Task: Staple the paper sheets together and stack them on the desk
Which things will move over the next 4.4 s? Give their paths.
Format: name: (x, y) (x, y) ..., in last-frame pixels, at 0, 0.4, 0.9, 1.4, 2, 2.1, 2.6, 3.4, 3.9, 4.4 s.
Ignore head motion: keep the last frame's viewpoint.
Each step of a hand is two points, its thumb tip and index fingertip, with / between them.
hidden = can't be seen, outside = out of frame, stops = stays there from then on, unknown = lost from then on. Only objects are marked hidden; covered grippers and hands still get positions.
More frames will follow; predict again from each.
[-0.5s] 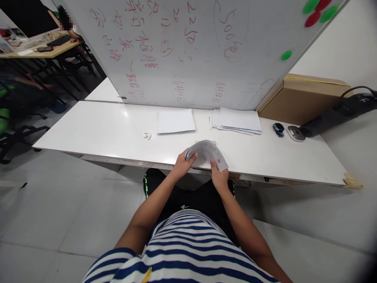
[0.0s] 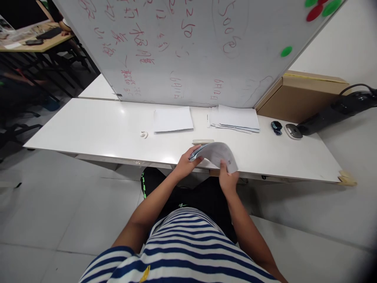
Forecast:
printed paper sheets with QR code: (215, 155) (253, 166) (225, 176) (223, 172) stops
left hand: (203, 157)/(201, 148) (210, 146)/(211, 137) (207, 152)/(209, 144) (214, 138)/(210, 137) (213, 139)/(209, 136) (212, 139)/(209, 136) (213, 140)/(209, 137) (213, 140)/(208, 137) (212, 141)/(212, 136) (213, 137)/(210, 135)
right hand: (222, 163)/(221, 161) (254, 175)/(257, 175) (234, 181)/(235, 178) (233, 178)/(232, 174) stops

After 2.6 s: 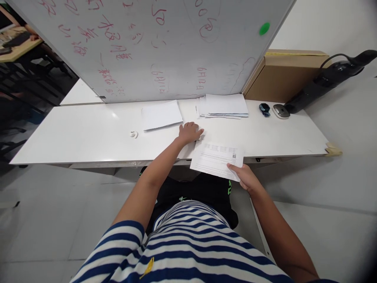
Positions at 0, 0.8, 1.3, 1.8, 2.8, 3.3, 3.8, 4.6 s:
printed paper sheets with QR code: (217, 160) (216, 158) (216, 161) (216, 160) (247, 138) (235, 118) (226, 104) (227, 104)
left hand: (203, 129)/(199, 128) (203, 130)/(199, 128) (203, 131)/(203, 126) (203, 127)/(200, 126) (180, 130)/(183, 128) (182, 134)/(185, 129) (182, 134)/(185, 129) (181, 142)/(183, 131)
right hand: (226, 164)/(226, 161) (225, 163)/(225, 160) (226, 164)/(226, 161) (225, 165)/(225, 163) (253, 141)/(256, 139) unknown

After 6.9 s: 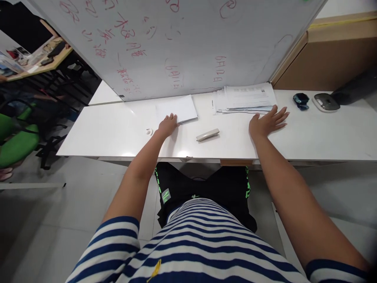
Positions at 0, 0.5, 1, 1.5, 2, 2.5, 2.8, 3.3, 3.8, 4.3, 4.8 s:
white paper sheets with blank back: (177, 109) (176, 108) (172, 109) (190, 123) (218, 161) (219, 168) (215, 169) (220, 164) (229, 159) (220, 159) (207, 167)
white printed paper sheet: hidden hidden hidden (179, 109) (179, 109) (179, 109) (182, 106) (179, 109) hidden (191, 165) hidden
left hand: (177, 124)/(176, 118) (175, 121)/(173, 123) (167, 117)/(170, 124) (188, 148)/(194, 137) (199, 152)/(197, 136) (176, 124)/(177, 117) (176, 124)/(177, 119) (172, 121)/(173, 122) (177, 135)/(183, 132) (193, 173)/(196, 168) (177, 169)/(177, 166)
right hand: (258, 115)/(274, 107) (257, 117)/(274, 107) (257, 117)/(274, 107) (243, 134)/(230, 129) (234, 163)/(231, 160) (236, 171)/(233, 168) (233, 171)/(230, 168) (236, 171)/(234, 169) (240, 169)/(239, 166) (232, 168)/(231, 166) (222, 173)/(226, 166)

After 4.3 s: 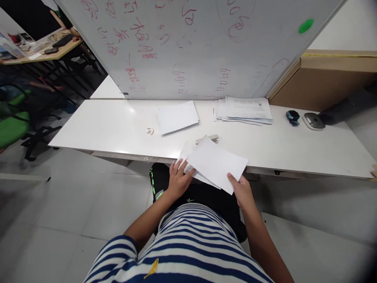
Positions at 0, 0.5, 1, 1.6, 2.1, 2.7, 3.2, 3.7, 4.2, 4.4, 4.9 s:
white paper sheets with blank back: (217, 164) (205, 170) (204, 172) (198, 150) (187, 141) (181, 146) (184, 145) (186, 146) (188, 144) (186, 145) (203, 141)
left hand: (191, 175)/(194, 170) (175, 169)/(175, 167) (188, 171)/(185, 167) (181, 153)/(180, 147) (178, 144)/(178, 145) (176, 144)/(177, 143) (176, 144)/(176, 143) (176, 144)/(176, 143) (177, 144)/(177, 143) (177, 144)/(176, 143) (185, 154)/(186, 139)
right hand: (228, 173)/(227, 172) (219, 177)/(223, 171) (218, 176)/(221, 172) (209, 159)/(209, 156) (191, 148)/(189, 150) (193, 153)/(191, 144) (195, 151)/(194, 148) (199, 149)/(197, 146) (198, 146)/(204, 138) (198, 148)/(198, 141) (204, 144)/(205, 144)

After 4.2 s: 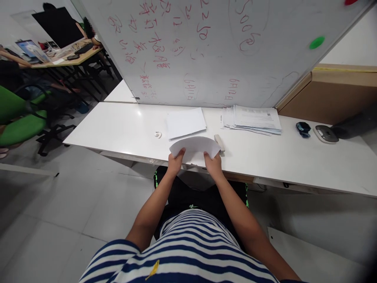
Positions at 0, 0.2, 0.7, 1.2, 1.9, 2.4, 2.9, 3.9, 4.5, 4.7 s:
white paper sheets with blank back: (195, 149) (193, 150) (210, 147) (223, 131) (225, 132) (224, 132) (225, 132) (221, 172) (211, 177) (208, 180)
white paper sheet: (186, 123) (186, 123) (186, 123) (186, 123) (184, 125) (184, 124) (184, 124) (191, 163) hidden hidden
left hand: (184, 149)/(184, 147) (184, 148)/(183, 147) (191, 159)/(193, 144) (177, 136)/(182, 134) (176, 140)/(179, 141) (177, 134)/(173, 138) (175, 131)/(176, 133) (174, 159)/(174, 166) (187, 179)/(189, 185) (190, 179)/(189, 178)
right hand: (205, 152)/(211, 144) (204, 153)/(205, 146) (211, 150)/(211, 150) (219, 147)/(217, 145) (221, 147)/(221, 145) (222, 147)/(221, 145) (222, 147)/(221, 145) (232, 184)/(231, 185) (225, 184)/(222, 183) (219, 187)/(217, 186)

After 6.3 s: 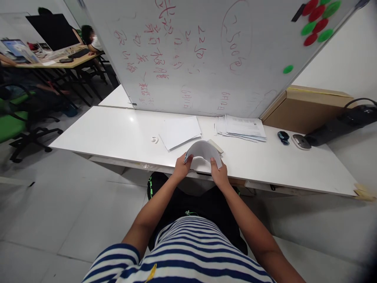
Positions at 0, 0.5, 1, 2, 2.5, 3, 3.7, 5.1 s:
beige stapler: (216, 146) (216, 146) (209, 147) (199, 149) (203, 148) (204, 147) (199, 151) (206, 148)
white paper sheets with blank back: (203, 154) (206, 152) (218, 156) (221, 176) stops
left hand: (192, 153)/(194, 154) (193, 155)/(194, 157) (204, 158)/(203, 157) (206, 151)/(205, 149) (210, 143)/(207, 144) (209, 142)/(207, 144) (204, 156)/(203, 149) (217, 146)/(211, 144)
right hand: (213, 156)/(210, 152) (214, 157)/(212, 154) (228, 162)/(227, 162) (232, 181)/(230, 179) (235, 184)/(233, 181) (235, 182)/(234, 179) stops

